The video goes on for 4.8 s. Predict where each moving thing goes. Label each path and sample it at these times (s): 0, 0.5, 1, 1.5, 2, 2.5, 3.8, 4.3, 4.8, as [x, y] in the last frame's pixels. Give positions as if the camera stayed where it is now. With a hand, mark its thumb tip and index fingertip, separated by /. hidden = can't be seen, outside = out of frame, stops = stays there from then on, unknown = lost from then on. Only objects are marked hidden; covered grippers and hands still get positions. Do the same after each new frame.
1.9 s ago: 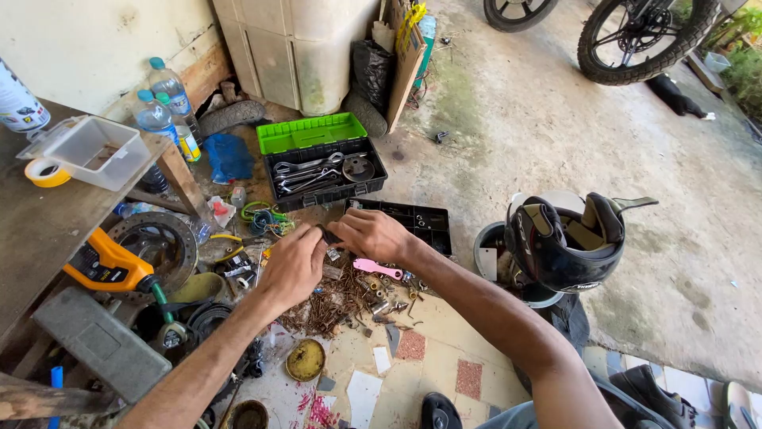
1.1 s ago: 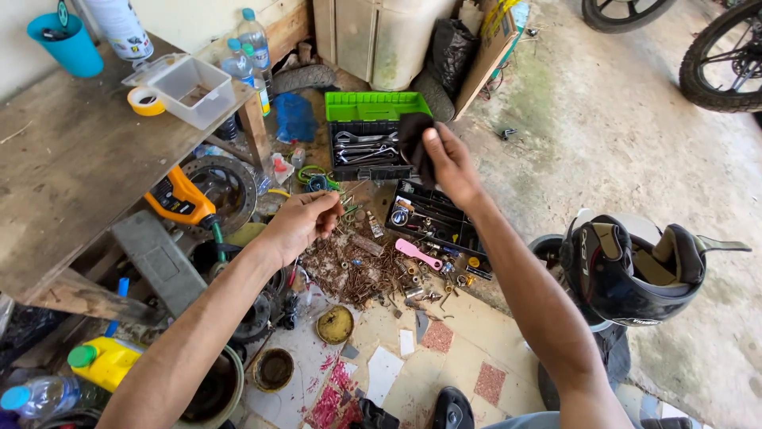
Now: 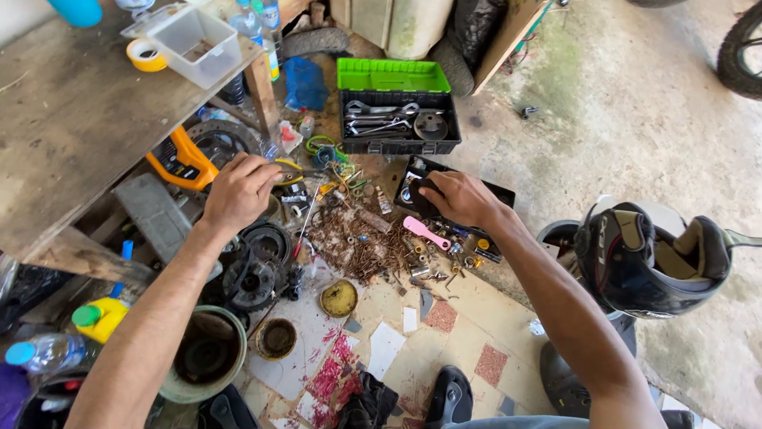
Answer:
dark cloth rag: [425, 194] [366, 259] stops
thin rusty nail: [305, 173] [309, 172] [351, 179] [366, 199] [300, 171] [220, 111] hidden hidden hidden
left hand: [279, 177]/[278, 172] [307, 180]/[304, 171] [341, 187]/[339, 175] [350, 201]/[351, 189] [279, 180]/[269, 168] [192, 117]/[184, 107] [167, 26]/[157, 2] [266, 72]/[263, 46] [336, 130]/[334, 108]
right hand: [421, 190]/[436, 187] [368, 206]/[371, 181] [371, 184]/[366, 173] [388, 200]/[387, 191] [327, 176]/[329, 167] [253, 117]/[253, 112] [248, 45]/[254, 39] [294, 88]/[298, 80] [370, 143]/[365, 131]

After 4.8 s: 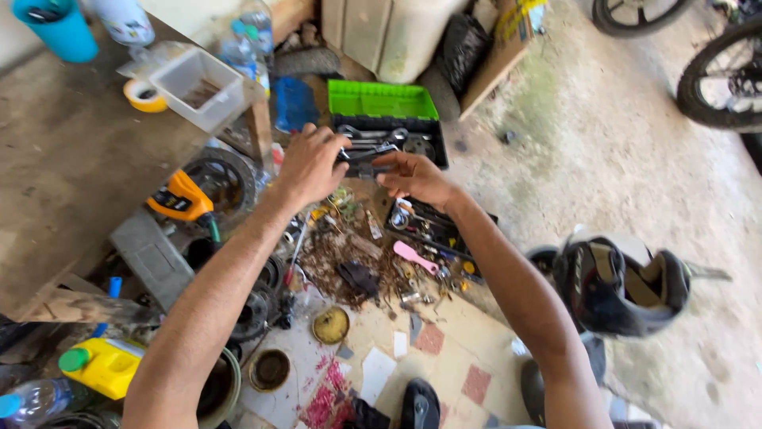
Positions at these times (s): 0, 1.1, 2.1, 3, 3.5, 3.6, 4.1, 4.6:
dark cloth rag: [357, 279] [357, 279] [357, 279] [357, 279] [339, 269] [340, 266] [368, 216] [383, 198]
small metal nut: hidden hidden hidden [383, 246] [333, 245] [329, 240] [351, 232] [379, 222]
left hand: [345, 168]/[344, 147] [414, 238]/[411, 227] [413, 274]/[415, 265] [383, 251]/[385, 240] [333, 251]/[332, 242] [331, 247]/[328, 237] [358, 226]/[363, 223] [378, 228]/[380, 220]
right hand: [379, 181]/[373, 167] [454, 238]/[456, 230] [441, 274]/[439, 270] [411, 259]/[408, 253] [349, 277]/[346, 257] [349, 273]/[347, 263] [374, 224]/[371, 221] [386, 204]/[381, 202]

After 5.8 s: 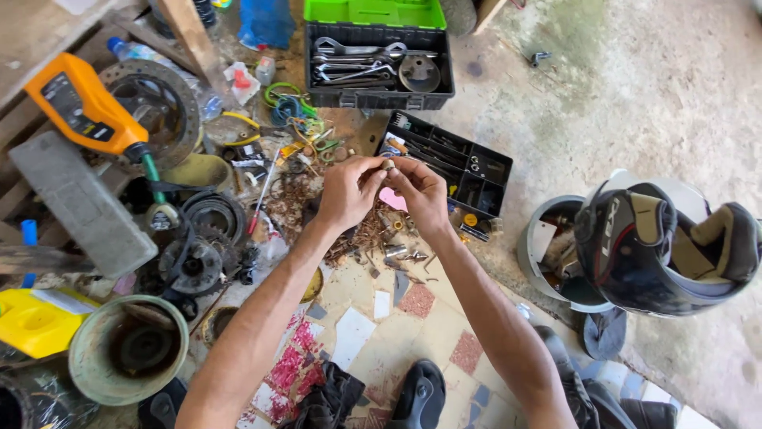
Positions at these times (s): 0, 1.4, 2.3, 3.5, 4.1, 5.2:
thin rusty nail: hidden hidden hidden hidden [368, 205] [432, 136]
left hand: [386, 170]/[385, 158] [473, 189]/[473, 179] [445, 200]/[444, 187] [354, 233]/[353, 225] [359, 206]/[355, 205] [410, 144]/[420, 132]
right hand: [393, 173]/[391, 159] [487, 187]/[488, 186] [481, 221]/[480, 219] [381, 225]/[376, 222] [382, 206]/[378, 207] [461, 130]/[461, 117]

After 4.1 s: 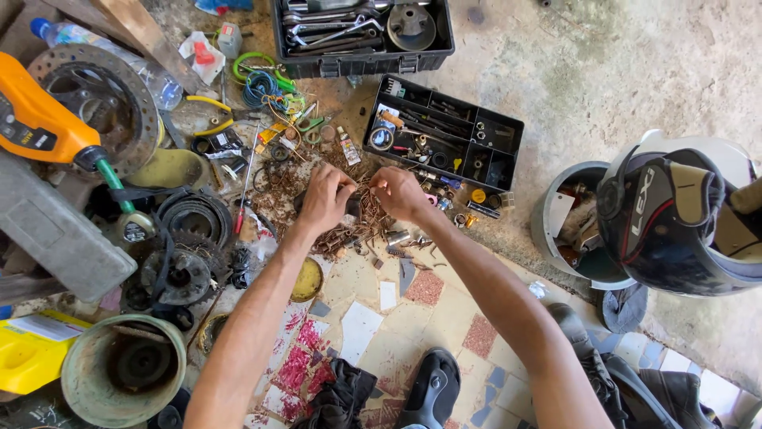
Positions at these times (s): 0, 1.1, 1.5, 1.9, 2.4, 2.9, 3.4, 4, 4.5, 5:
thin rusty nail: [363, 187] [433, 129] [397, 145] [241, 178] outside outside outside hidden hidden hidden
left hand: [353, 189]/[350, 188] [405, 143]/[417, 125] [359, 153]/[367, 130] [194, 201]/[182, 189] outside outside outside outside outside [373, 140]/[364, 126]
right hand: [379, 188]/[375, 189] [471, 118]/[470, 100] [443, 142]/[434, 122] [292, 182]/[291, 154] outside outside outside outside [229, 55]/[240, 32] [433, 164]/[441, 148]

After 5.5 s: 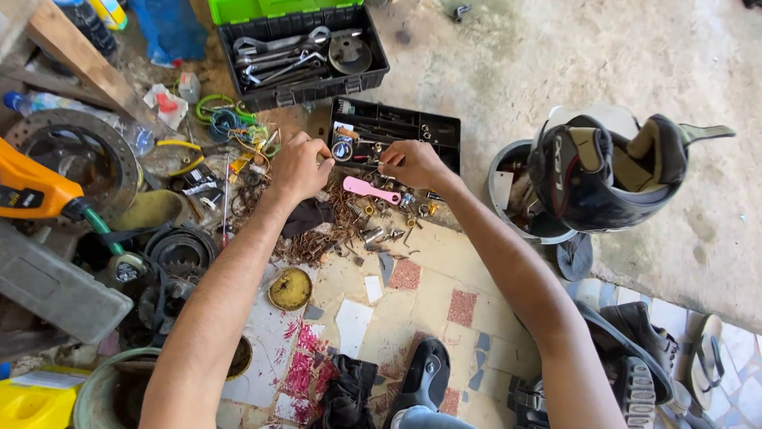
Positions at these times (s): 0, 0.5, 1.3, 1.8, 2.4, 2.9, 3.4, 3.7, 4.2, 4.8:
thin rusty nail: hidden hidden hidden [295, 201] [263, 183] [282, 145] [352, 156] [400, 163] [357, 164] [302, 165]
brown abrasive block: [306, 194] [306, 194] [306, 194] [306, 194] [287, 185] [339, 146] [410, 145] [410, 78] [339, 146] [312, 80]
left hand: [331, 165]/[325, 159] [315, 201]/[312, 196] [320, 226]/[322, 210] [289, 201]/[288, 201] [266, 193]/[266, 192] [279, 155]/[290, 150] [411, 151]/[419, 145] [388, 162]/[390, 159] [332, 164]/[337, 133] [299, 178]/[301, 162]
right hand: [381, 170]/[385, 164] [352, 201]/[352, 199] [363, 213]/[359, 207] [333, 205]/[330, 198] [299, 194]/[302, 181] [346, 157]/[342, 149] [419, 155]/[427, 141] [422, 91]/[431, 85] [343, 156]/[349, 135] [307, 84]/[322, 81]

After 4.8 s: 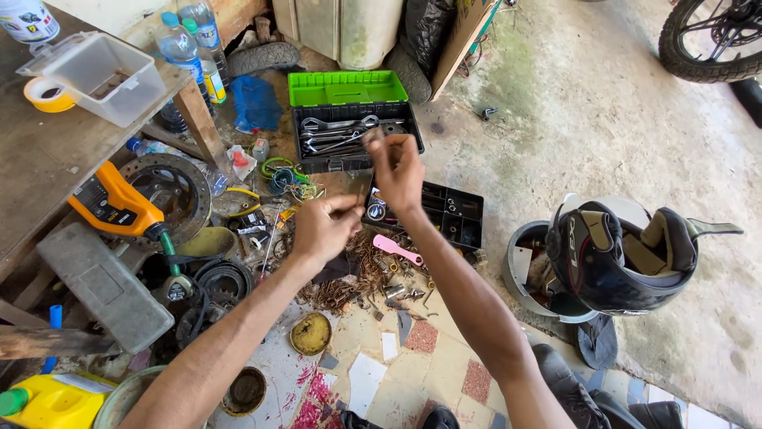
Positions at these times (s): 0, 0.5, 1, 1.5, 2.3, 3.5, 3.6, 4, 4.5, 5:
thin rusty nail: [361, 203] [375, 197] [364, 199] [333, 207] [325, 190] [275, 172] [258, 175] [194, 179] [83, 91] hidden
brown abrasive block: [375, 143] [382, 186] [386, 187] [377, 228] [370, 259] stops
left hand: [357, 212]/[360, 201] [377, 196]/[370, 198] [362, 209]/[357, 202] [335, 215]/[333, 206] [318, 196]/[327, 195] [252, 186]/[254, 173] [236, 187]/[235, 172] [170, 187]/[171, 176] [47, 95]/[34, 80] [59, 70]/[43, 49]
right hand: [374, 144]/[384, 143] [385, 191]/[396, 187] [392, 188]/[392, 191] [365, 229]/[371, 227] [336, 193]/[335, 180] [300, 182]/[295, 175] [282, 184]/[279, 176] [221, 185]/[220, 179] [126, 99]/[126, 96] [156, 70]/[161, 58]

